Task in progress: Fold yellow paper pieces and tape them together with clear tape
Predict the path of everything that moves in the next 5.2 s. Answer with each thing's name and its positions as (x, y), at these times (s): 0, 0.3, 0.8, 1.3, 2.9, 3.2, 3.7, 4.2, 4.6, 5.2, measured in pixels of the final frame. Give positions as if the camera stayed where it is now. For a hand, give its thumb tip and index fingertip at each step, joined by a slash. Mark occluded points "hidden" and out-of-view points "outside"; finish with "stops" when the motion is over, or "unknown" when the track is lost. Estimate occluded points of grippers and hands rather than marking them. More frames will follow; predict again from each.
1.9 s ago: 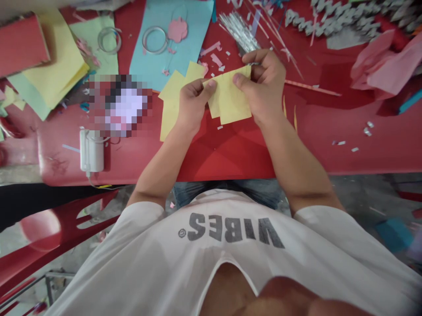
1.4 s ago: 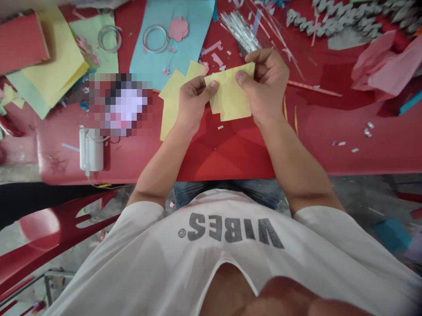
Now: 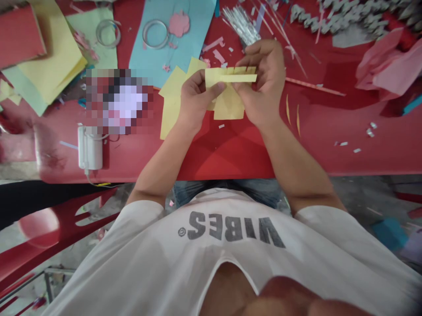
yellow paper piece with fringed edge and strip: (229, 83) (225, 88) (221, 88) (220, 87) (222, 87) (223, 85) (224, 82) (227, 93) (227, 89) (228, 88)
left hand: (226, 82)/(219, 77) (229, 83)/(223, 83) (226, 77)/(220, 83) (220, 75)/(222, 84) unknown
right hand: (235, 81)/(249, 56) (231, 81)/(235, 73) (232, 82)/(235, 81) (220, 103)/(228, 91) (223, 96)/(228, 85) (222, 98)/(227, 83) (229, 90)/(232, 77) (233, 86)/(245, 54) (235, 91)/(248, 43) (225, 90)/(242, 52)

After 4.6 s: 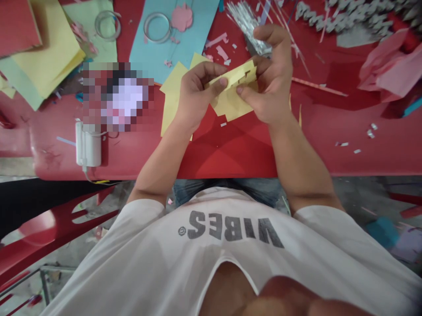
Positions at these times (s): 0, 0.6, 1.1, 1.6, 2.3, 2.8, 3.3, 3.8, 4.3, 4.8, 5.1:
left hand: (231, 74)/(228, 75) (231, 77)/(229, 80) (234, 81)/(232, 87) (239, 90)/(235, 82) (229, 84)/(230, 91) (232, 86)/(228, 74) (231, 84)/(225, 69) (227, 80)/(223, 66) (230, 78)/(226, 84) (225, 80)/(226, 74) (225, 83)/(227, 75)
right hand: (241, 88)/(256, 38) (230, 87)/(249, 47) (232, 86)/(249, 58) (229, 89)/(249, 64) (230, 92)/(244, 59) (238, 83)/(249, 56) (236, 88)/(244, 62) (239, 79)/(244, 83) (240, 81)/(244, 77) (235, 82)/(238, 83) (234, 86)/(237, 83)

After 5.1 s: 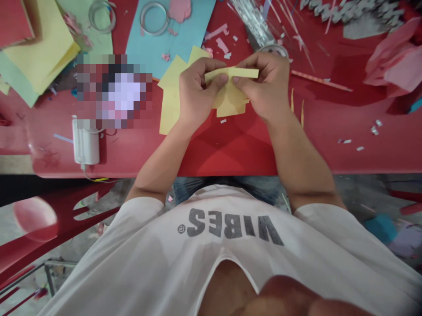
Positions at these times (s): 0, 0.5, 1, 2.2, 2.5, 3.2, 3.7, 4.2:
left hand: (225, 77)/(227, 68) (231, 77)/(230, 73) (232, 79)/(231, 71) (231, 77)/(227, 65) (234, 79)/(231, 70) (235, 79)/(229, 73) (230, 81)/(232, 75) (234, 82)/(231, 77)
right hand: (234, 80)/(238, 77) (236, 78)/(238, 78) (236, 78)/(237, 76) (249, 71)/(261, 50) (244, 78)/(259, 45) (238, 83)/(245, 59) (239, 82)/(245, 63) (242, 84)/(244, 69)

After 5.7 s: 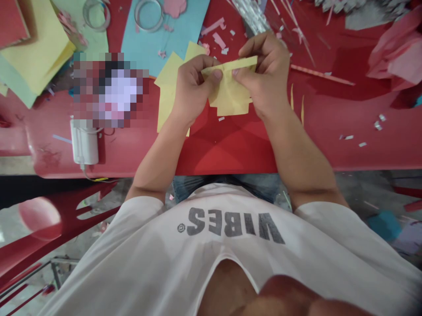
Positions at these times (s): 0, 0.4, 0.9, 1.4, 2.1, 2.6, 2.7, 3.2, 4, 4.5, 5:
yellow paper piece with fringed edge and strip: (228, 83) (228, 84) (227, 85) (228, 86) (228, 85) (229, 88) (229, 88) (229, 88) (229, 75) (227, 75) (224, 74)
left hand: (226, 70)/(222, 74) (227, 73)/(225, 70) (227, 71)/(223, 69) (225, 76)/(224, 72) (225, 81)/(227, 71) (225, 79)/(224, 67) (224, 79)/(223, 67) (227, 77)/(224, 65) (224, 71)/(213, 41) (222, 73)/(215, 48) (223, 71)/(213, 47)
right hand: (238, 78)/(242, 58) (239, 77)/(238, 63) (238, 76)/(239, 63) (237, 75)/(234, 69) (237, 75)/(234, 78) (236, 77)/(235, 79) (236, 79)/(235, 80) (237, 76)/(239, 76) (241, 75)/(253, 36) (232, 81)/(243, 42) (232, 80)/(243, 54)

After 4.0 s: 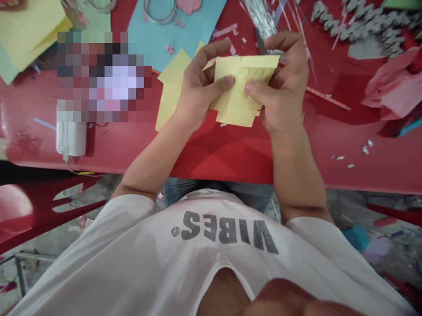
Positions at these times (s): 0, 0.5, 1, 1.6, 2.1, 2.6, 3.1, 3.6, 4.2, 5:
yellow paper piece with fringed edge and strip: (240, 84) (238, 84) (235, 83) (236, 83) (237, 89) (235, 90) (234, 93) stops
left hand: (235, 80)/(229, 47) (234, 82)/(229, 54) (234, 80)/(227, 54) (232, 84)/(229, 59) (234, 87)/(232, 74) (236, 86)/(229, 75) (233, 85)/(225, 72) (231, 78)/(227, 67) (228, 75)/(233, 77) (228, 70)/(231, 72)
right hand: (253, 87)/(269, 50) (242, 92)/(259, 54) (243, 91)/(256, 66) (244, 84)/(258, 70) (249, 79)/(255, 66) (254, 90)/(255, 69) (246, 88)/(251, 70) (247, 89)/(250, 78) stops

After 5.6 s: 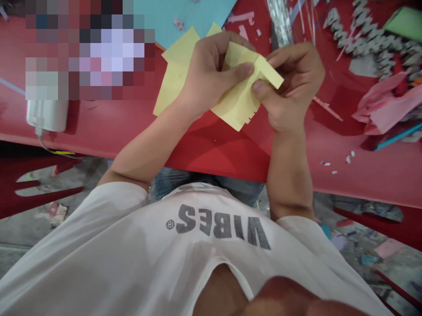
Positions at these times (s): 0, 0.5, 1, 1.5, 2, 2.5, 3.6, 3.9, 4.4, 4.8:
left hand: (250, 69)/(250, 57) (251, 64)/(247, 59) (252, 62)/(251, 57) (246, 72)/(251, 59) (245, 72)/(250, 60) (243, 70)/(248, 58) (242, 84)/(258, 66) (252, 81)/(245, 60) (251, 104)/(254, 89) (245, 98)/(256, 85)
right hand: (261, 91)/(270, 65) (253, 92)/(264, 73) (253, 88)/(262, 77) (253, 90)/(260, 77) (255, 85)/(262, 77) (254, 84)/(268, 52) (256, 75)/(256, 78) (261, 72)/(260, 76) (267, 68)/(264, 74) (263, 66)/(260, 75)

